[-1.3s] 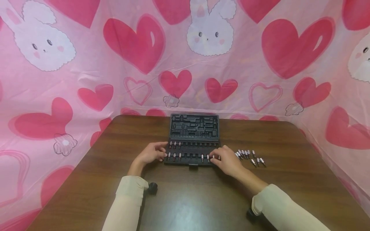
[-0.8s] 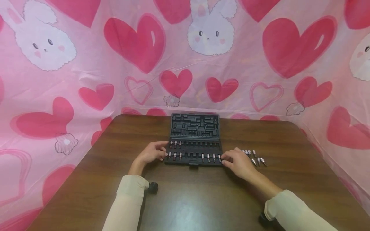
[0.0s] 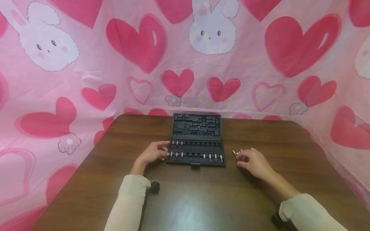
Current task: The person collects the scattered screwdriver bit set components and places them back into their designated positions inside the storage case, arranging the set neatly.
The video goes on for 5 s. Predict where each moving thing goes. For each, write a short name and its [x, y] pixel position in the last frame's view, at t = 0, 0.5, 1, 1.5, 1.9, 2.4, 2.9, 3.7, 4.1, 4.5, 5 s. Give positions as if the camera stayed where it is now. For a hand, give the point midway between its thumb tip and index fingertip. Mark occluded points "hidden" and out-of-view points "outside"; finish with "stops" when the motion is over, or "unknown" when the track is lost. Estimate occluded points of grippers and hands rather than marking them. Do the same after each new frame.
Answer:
silver socket bit: hidden hidden hidden [255, 161] [254, 161] [250, 160] [243, 158] [229, 154] [222, 154] [216, 153] [206, 154]
right hand: [238, 163] [247, 161] [252, 161] [254, 163] [255, 164] [252, 163] [244, 160] [229, 156] [223, 155] [215, 156] [206, 156]

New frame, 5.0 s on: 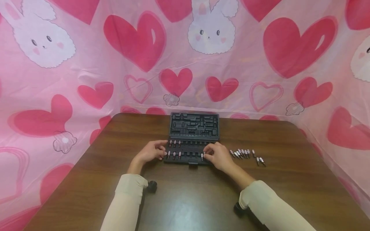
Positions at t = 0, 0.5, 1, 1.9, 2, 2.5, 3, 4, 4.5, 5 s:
silver socket bit: [204, 153] [200, 154] [196, 153] stops
right hand: [204, 156] [200, 157] [196, 157] [196, 156] [196, 156] [197, 155] [207, 154] [231, 154] [241, 155] [253, 153]

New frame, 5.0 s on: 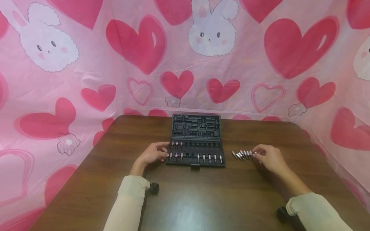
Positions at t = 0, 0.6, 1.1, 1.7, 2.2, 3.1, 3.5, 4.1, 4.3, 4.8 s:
silver socket bit: [264, 162] [264, 162] [264, 162] [262, 160] [262, 158] [244, 152] [235, 151] [222, 152] [218, 152] [209, 152]
right hand: [255, 155] [263, 159] [265, 162] [264, 162] [264, 160] [245, 154] [235, 153] [222, 153] [218, 153] [210, 155]

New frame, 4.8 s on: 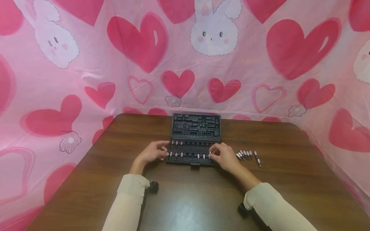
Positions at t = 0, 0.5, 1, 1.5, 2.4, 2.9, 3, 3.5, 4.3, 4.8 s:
silver socket bit: [210, 153] [201, 153] [196, 155] [192, 154] stops
right hand: [210, 155] [201, 156] [196, 157] [192, 157] [191, 154] stops

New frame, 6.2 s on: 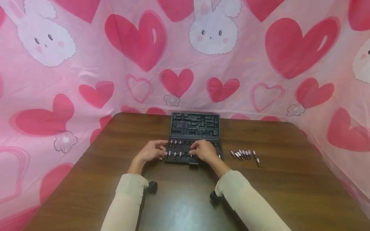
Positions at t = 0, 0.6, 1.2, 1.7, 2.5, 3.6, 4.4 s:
right hand: [190, 151] [193, 150] [207, 154] [221, 160] [238, 163] [256, 162] [262, 164]

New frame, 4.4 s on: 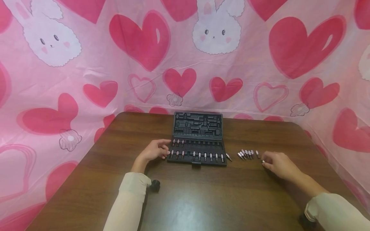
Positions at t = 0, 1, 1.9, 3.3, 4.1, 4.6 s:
silver socket bit: [263, 162] [249, 158] [231, 154] [208, 148] [195, 149] [190, 150]
right hand: [265, 164] [251, 159] [232, 154] [207, 150] [195, 150] [190, 152]

